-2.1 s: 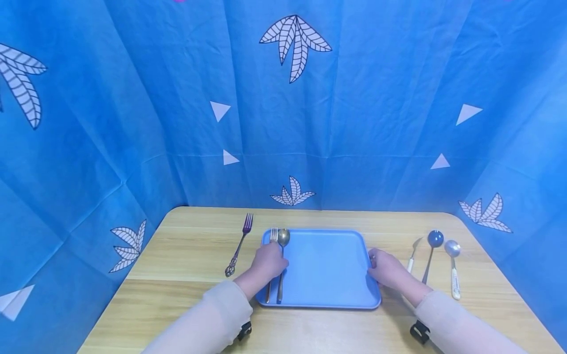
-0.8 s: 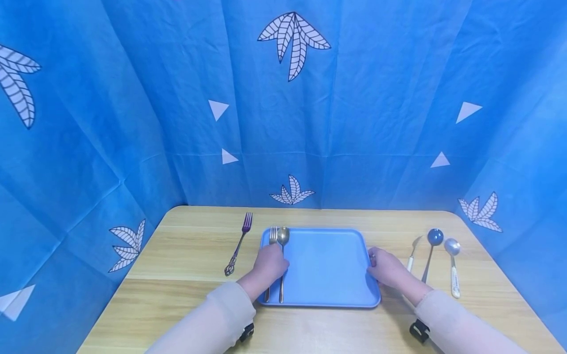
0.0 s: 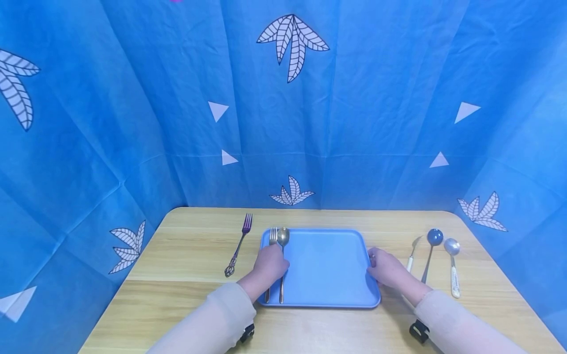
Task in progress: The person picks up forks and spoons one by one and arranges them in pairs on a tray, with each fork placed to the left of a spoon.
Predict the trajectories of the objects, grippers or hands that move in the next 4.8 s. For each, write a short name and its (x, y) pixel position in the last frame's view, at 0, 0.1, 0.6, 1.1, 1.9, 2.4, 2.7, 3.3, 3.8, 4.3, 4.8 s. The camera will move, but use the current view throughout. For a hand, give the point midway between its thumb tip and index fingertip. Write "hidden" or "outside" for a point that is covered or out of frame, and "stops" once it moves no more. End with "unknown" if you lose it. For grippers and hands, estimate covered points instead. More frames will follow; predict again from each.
left hand: (280, 266) (280, 266) (280, 265) (276, 260) (268, 256) (261, 251) (257, 250) (252, 243) (243, 239) (239, 240) (236, 242)

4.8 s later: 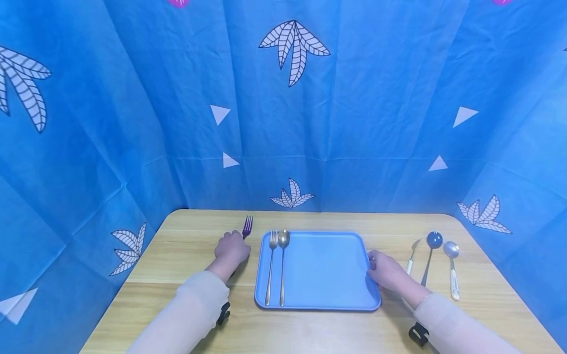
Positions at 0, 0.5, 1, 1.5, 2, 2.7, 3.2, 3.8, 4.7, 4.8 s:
ornate purple fork: (239, 248) (239, 248) (239, 248) (240, 248) (242, 250) (246, 254) (244, 258) (248, 260) (261, 260) (262, 260)
left hand: (237, 244) (237, 246) (236, 246) (235, 246) (237, 248) (241, 255) (240, 259) (245, 260) (258, 260) (260, 260)

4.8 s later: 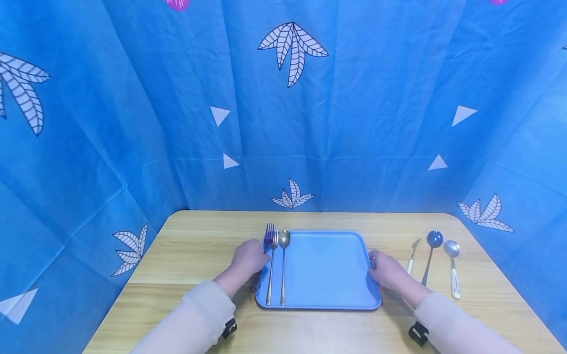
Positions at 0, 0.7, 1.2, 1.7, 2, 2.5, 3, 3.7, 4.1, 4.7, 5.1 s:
ornate purple fork: (262, 260) (275, 259) (282, 260) (289, 260) (291, 261) (297, 262) (301, 264) (305, 265) stops
left hand: (260, 260) (274, 260) (282, 260) (288, 261) (290, 261) (296, 263) (298, 264) (304, 266) stops

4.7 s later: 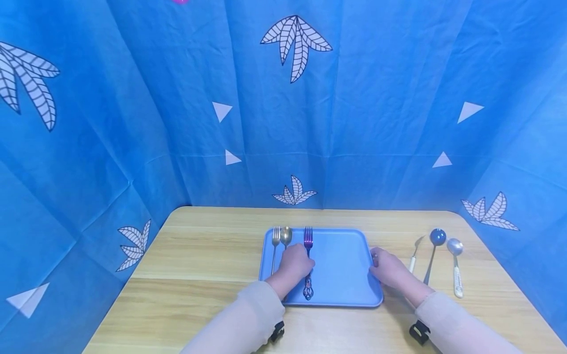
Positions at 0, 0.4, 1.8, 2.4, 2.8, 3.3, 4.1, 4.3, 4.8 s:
left hand: (307, 265) (307, 265) (308, 265) (303, 264) (301, 262) (294, 259) (279, 253) (274, 252) (264, 252)

